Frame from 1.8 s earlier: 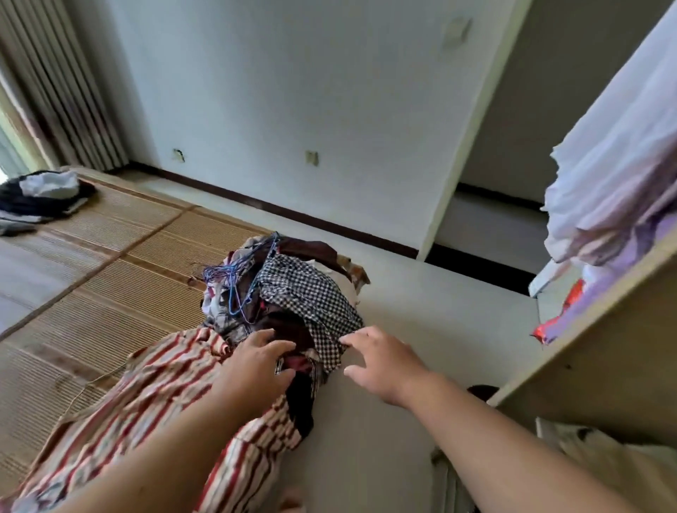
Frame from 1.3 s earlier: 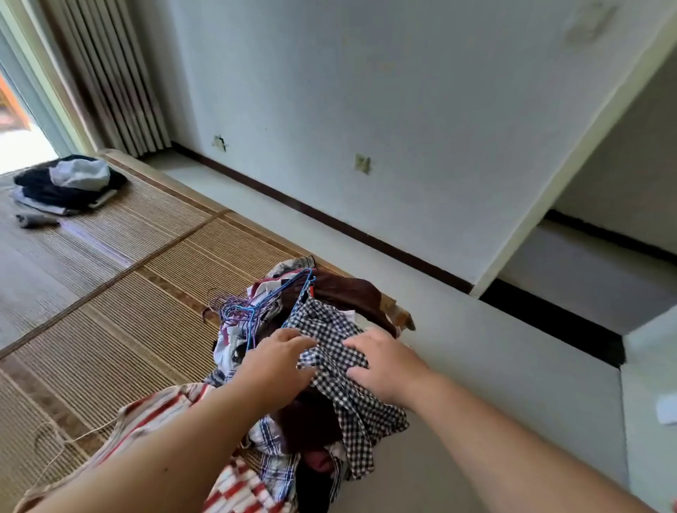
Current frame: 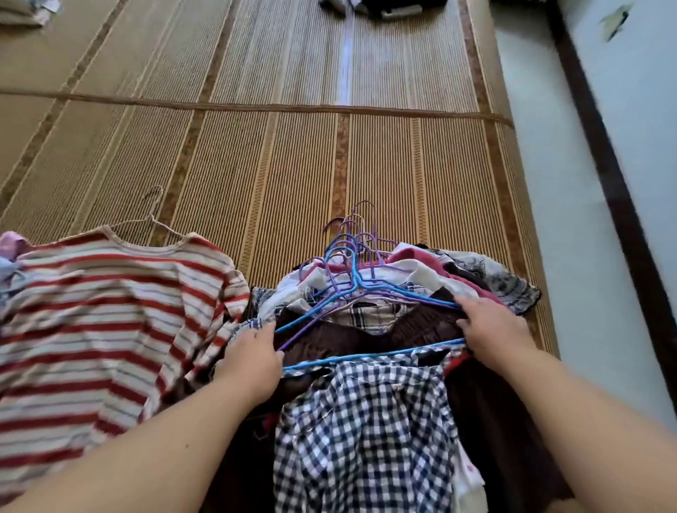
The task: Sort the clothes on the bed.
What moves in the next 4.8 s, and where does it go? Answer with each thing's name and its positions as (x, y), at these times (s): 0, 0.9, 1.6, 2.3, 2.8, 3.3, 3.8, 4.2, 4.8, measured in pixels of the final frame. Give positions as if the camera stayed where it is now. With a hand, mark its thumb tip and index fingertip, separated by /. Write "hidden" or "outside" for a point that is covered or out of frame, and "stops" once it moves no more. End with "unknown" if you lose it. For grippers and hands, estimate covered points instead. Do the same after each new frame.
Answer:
black-and-white gingham top on blue hanger: (365, 428) outside outside outside outside outside outside stops
left hand: (279, 347)/(270, 318) outside unknown
right hand: (458, 317)/(453, 294) (561, 366)/(548, 363) outside outside outside outside outside outside outside/(428, 493)

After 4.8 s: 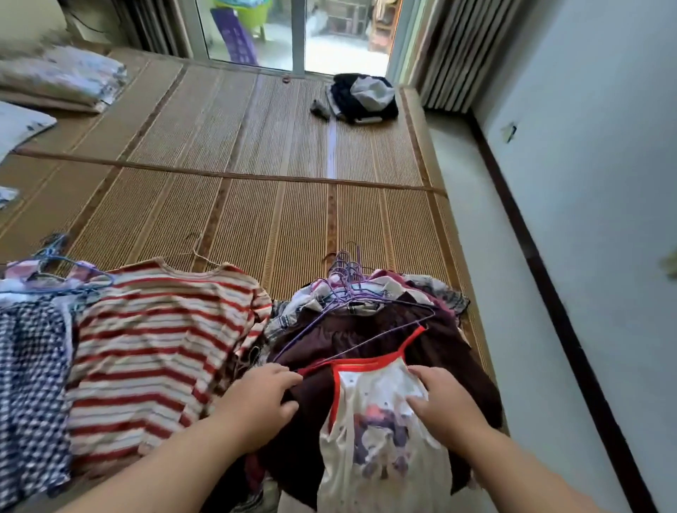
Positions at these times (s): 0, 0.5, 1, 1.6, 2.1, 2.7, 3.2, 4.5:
red-trimmed white camisole on purple hanger: (381, 439) (377, 416) (380, 409) (317, 417) outside outside outside outside
left hand: (300, 398)/(307, 369) (312, 352)/(296, 330) (306, 324)/(314, 323) (99, 295)/(118, 288) unknown
right hand: (406, 396)/(403, 367) (402, 308)/(406, 296) (422, 308)/(422, 315) (366, 208)/(364, 215) outside outside outside outside

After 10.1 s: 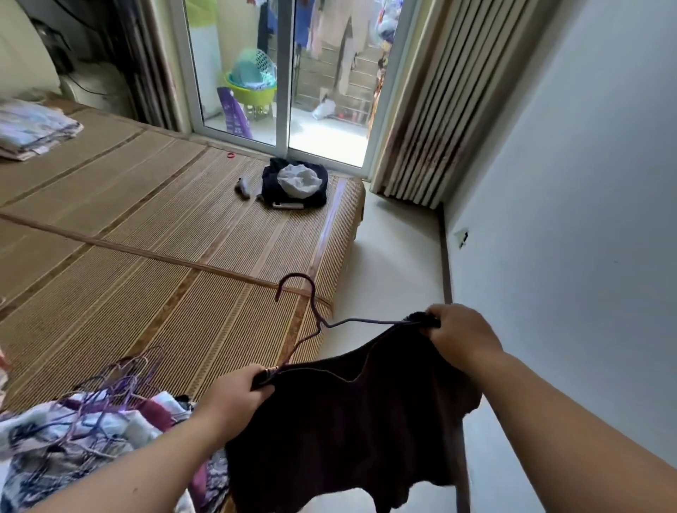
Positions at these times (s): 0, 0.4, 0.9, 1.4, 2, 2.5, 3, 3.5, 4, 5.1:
dark brown shorts on purple hanger: (354, 423) (292, 329) (277, 317) (268, 316) (263, 328) stops
left hand: (272, 387)/(271, 391) (240, 301)/(238, 305) (207, 291)/(197, 294) (203, 291)/(192, 286) outside outside outside outside outside outside
right hand: (427, 323)/(420, 323) (348, 241)/(339, 243) (262, 232)/(261, 233) (242, 259)/(234, 257) (113, 436)/(63, 422) outside/(27, 506) (68, 472)/(63, 449) (86, 506)/(114, 470) (117, 479)/(131, 464) outside

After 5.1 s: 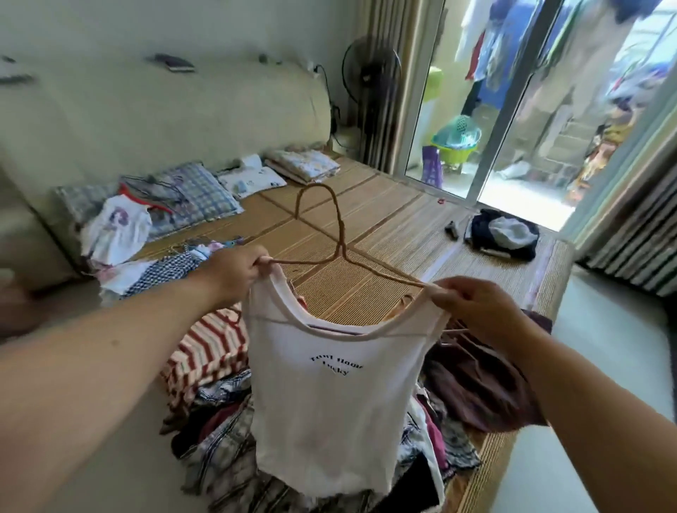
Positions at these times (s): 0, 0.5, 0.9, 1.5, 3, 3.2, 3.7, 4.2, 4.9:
white lettered tank top on pink hanger: (333, 391) (301, 422) (66, 369) (1, 246) (39, 157) (57, 148) (118, 163) (123, 169) (95, 150)
left hand: (268, 261)/(265, 269) (147, 182)/(133, 197) outside outside (25, 120)/(20, 127) (52, 116)/(47, 120) (133, 154)/(133, 159) (149, 172)/(158, 171) (105, 187)/(126, 188)
right hand: (429, 293)/(426, 296) (461, 170)/(449, 178) (206, 124)/(188, 133) (36, 117)/(37, 120) (96, 149)/(94, 152) (115, 139)/(117, 146) (161, 171)/(162, 175) (153, 185)/(167, 183) (100, 196)/(125, 196)

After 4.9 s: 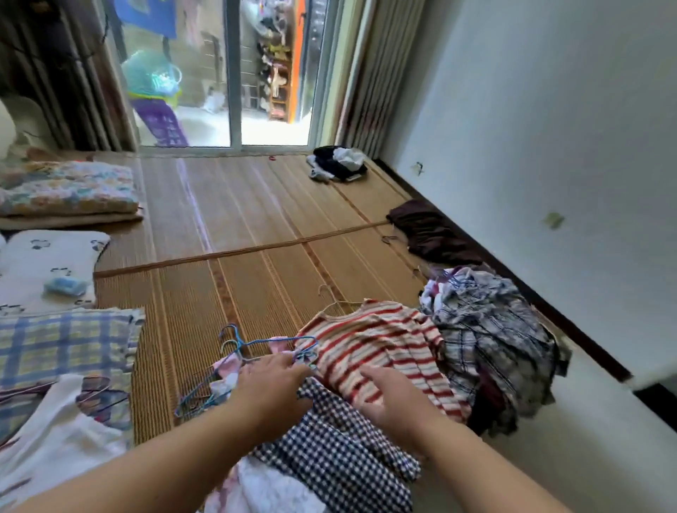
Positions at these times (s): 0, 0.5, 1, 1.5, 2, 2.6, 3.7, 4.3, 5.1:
plaid shirt on blue hanger: (492, 333) (492, 333) (492, 333) (492, 333) (492, 333) (483, 324) (628, 215) outside (620, 192)
left hand: (313, 399)/(317, 367) (596, 398)/(585, 366) (558, 297)/(551, 284) (523, 264)/(511, 260) (469, 291)/(455, 288) (456, 300)/(444, 294) (620, 161)/(620, 164) outside (594, 164)/(597, 167)
right hand: (357, 401)/(358, 363) (630, 408)/(615, 376) (599, 296)/(589, 285) (560, 260)/(548, 255) (500, 280)/(488, 267) (494, 278)/(492, 278) (669, 174)/(675, 179) outside (625, 156)/(621, 160)

